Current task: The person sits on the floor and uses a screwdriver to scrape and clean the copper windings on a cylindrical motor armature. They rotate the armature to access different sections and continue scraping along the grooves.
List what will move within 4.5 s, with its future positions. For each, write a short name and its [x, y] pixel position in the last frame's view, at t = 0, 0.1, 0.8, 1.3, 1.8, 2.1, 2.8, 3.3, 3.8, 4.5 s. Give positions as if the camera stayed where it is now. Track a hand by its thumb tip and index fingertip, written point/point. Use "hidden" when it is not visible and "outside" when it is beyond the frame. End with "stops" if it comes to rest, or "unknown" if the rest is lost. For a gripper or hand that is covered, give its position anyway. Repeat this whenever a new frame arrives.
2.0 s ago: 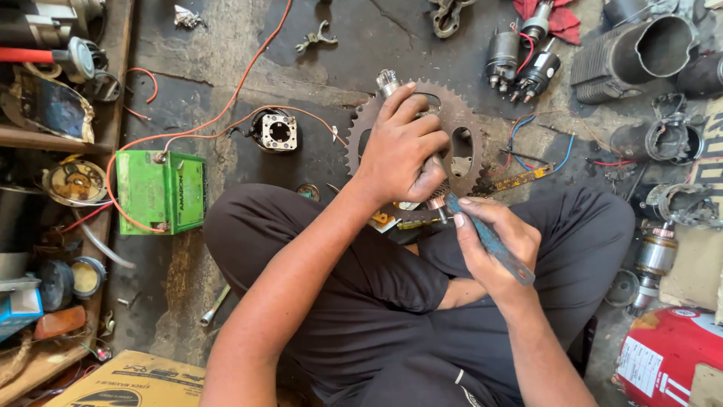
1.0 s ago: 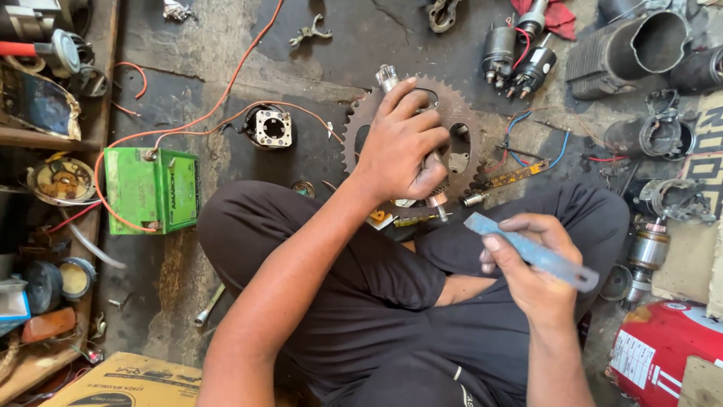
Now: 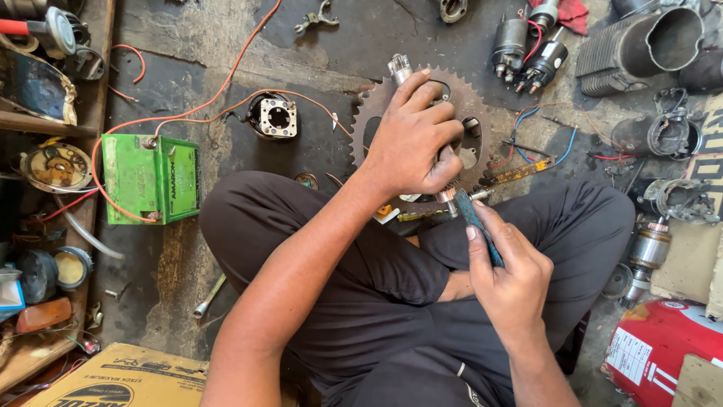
flat blue metal scraper blade: [480, 231] [481, 231] [476, 235] [471, 235] [473, 230] [473, 230] [473, 229] [473, 226] [463, 230] [504, 240]
right hand: [472, 228]/[480, 203] [472, 230]/[478, 204] [467, 230]/[470, 212] [461, 226]/[465, 211] [462, 223]/[465, 209] [462, 224]/[464, 207] [463, 218]/[465, 203] [461, 215]/[464, 199] [452, 216]/[454, 199] [498, 217]/[523, 186]

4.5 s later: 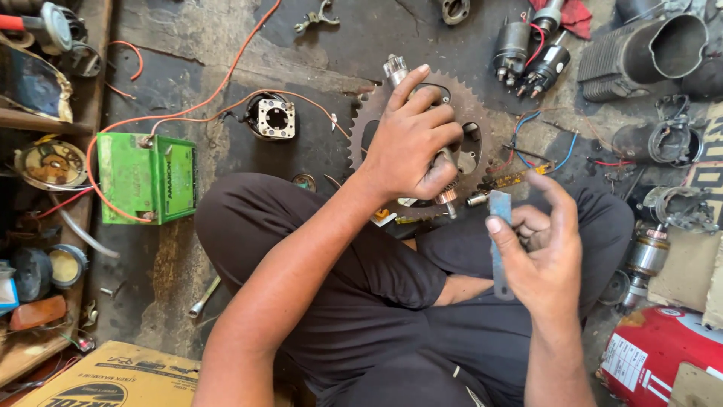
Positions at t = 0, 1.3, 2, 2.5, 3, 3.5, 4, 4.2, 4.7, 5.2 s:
flat blue metal scraper blade: [502, 245] [522, 204] [512, 223] [510, 203] [522, 206] [524, 206] [529, 207] [528, 207] [524, 205] [520, 202]
left hand: [451, 164]/[449, 140] [461, 165]/[469, 134] [449, 165]/[457, 132] [454, 166]/[459, 132] [463, 168]/[468, 132] [463, 168]/[470, 132] [464, 167]/[468, 131] [462, 165]/[470, 129] [458, 159]/[462, 126] [459, 161]/[467, 130]
right hand: [497, 221]/[522, 191] [477, 199]/[477, 189] [477, 226]/[478, 216] [474, 202]/[472, 189] [480, 207]/[473, 187] [479, 206]/[476, 187] [479, 208]/[474, 189] [475, 211]/[470, 189] [486, 229]/[477, 214] [476, 200]/[472, 182]

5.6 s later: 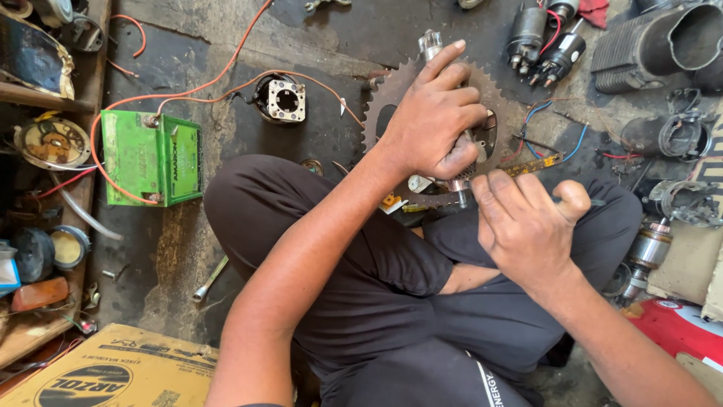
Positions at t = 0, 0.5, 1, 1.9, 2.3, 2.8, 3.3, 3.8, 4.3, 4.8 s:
flat blue metal scraper blade: [537, 194] [561, 222] [586, 250] [518, 235] [506, 246] [491, 243] [494, 237] [498, 240] [510, 217] [512, 239]
left hand: [472, 152]/[477, 116] [470, 155]/[474, 121] [458, 158]/[464, 135] [476, 152]/[479, 127] [472, 154]/[475, 129] [470, 159]/[476, 126] [464, 155]/[466, 130] [463, 153]/[465, 131] [464, 158]/[465, 134] [463, 161]/[466, 135]
right hand: [483, 201]/[477, 178] [509, 248]/[506, 232] [629, 279]/[573, 227] [478, 204]/[486, 190] [477, 209]/[483, 204] [469, 198]/[478, 193] [473, 197]/[478, 193] [471, 197]/[476, 193] [470, 205]/[472, 201] [475, 205]/[477, 201]

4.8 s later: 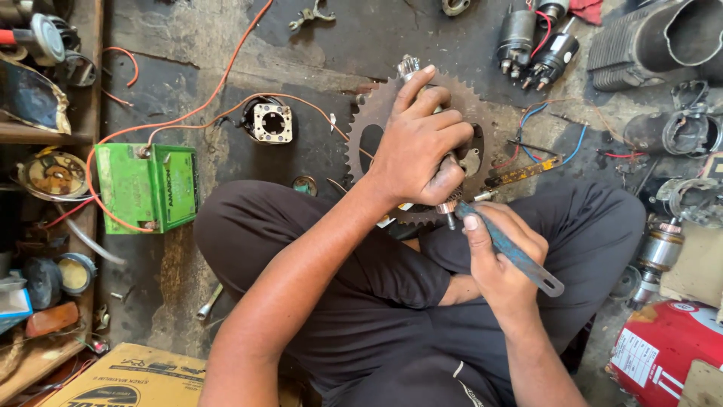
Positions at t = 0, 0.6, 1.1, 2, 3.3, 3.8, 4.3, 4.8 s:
flat blue metal scraper blade: [509, 249] [488, 250] [491, 245] [481, 245] [517, 227] [517, 227] [508, 232] [532, 244]
left hand: [456, 171]/[459, 144] [457, 168]/[456, 146] [448, 161]/[450, 142] [451, 166]/[450, 143] [467, 163]/[469, 129] [463, 163]/[468, 130] [464, 161]/[469, 126] [454, 149]/[467, 118]
right hand: [470, 215]/[473, 210] [466, 207]/[471, 199] [462, 204]/[469, 196] [459, 201]/[465, 197] [471, 195]/[474, 193] [469, 195]/[472, 197] [474, 191]/[478, 194] [479, 217]/[483, 212]

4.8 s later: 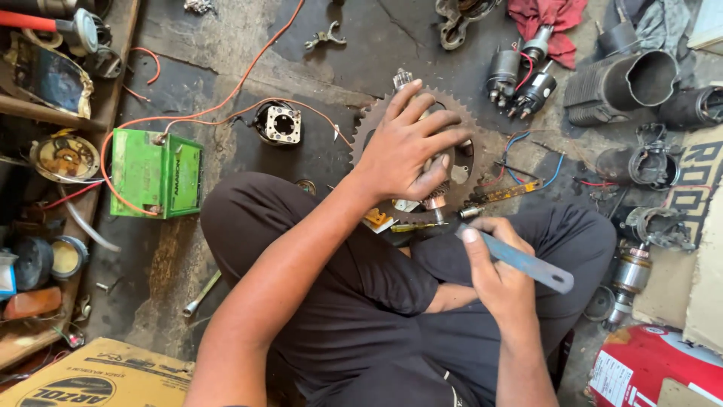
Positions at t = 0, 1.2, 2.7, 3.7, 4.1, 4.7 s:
flat blue metal scraper blade: [515, 258] [501, 234] [493, 230] [477, 240] [502, 220] [501, 211]
right hand: [467, 230]/[471, 227] [465, 207]/[470, 201] [457, 195]/[459, 198] [465, 196]/[467, 196] [454, 199]/[456, 202] [453, 205]/[454, 210]

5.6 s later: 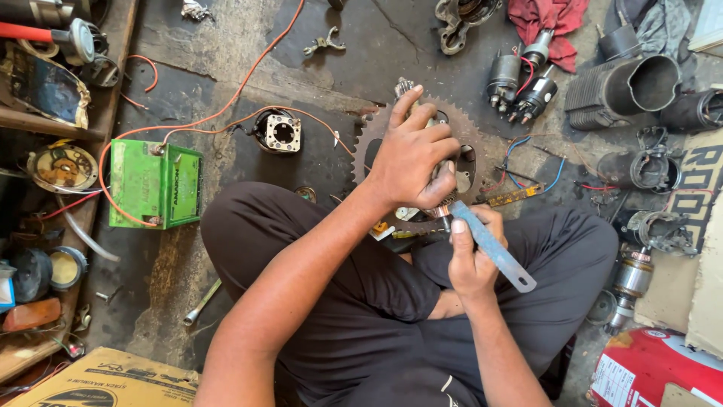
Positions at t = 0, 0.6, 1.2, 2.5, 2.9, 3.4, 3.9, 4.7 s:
flat blue metal scraper blade: [493, 246] [501, 245] [502, 244] [491, 242] [487, 244] [517, 237] [488, 240] [478, 251]
right hand: [459, 216]/[464, 215] [461, 217]/[470, 211] [471, 218]/[475, 205] [461, 213]/[465, 204] [460, 215]/[465, 206] [474, 218]/[476, 205] [460, 213]/[469, 203] [450, 218]/[459, 211]

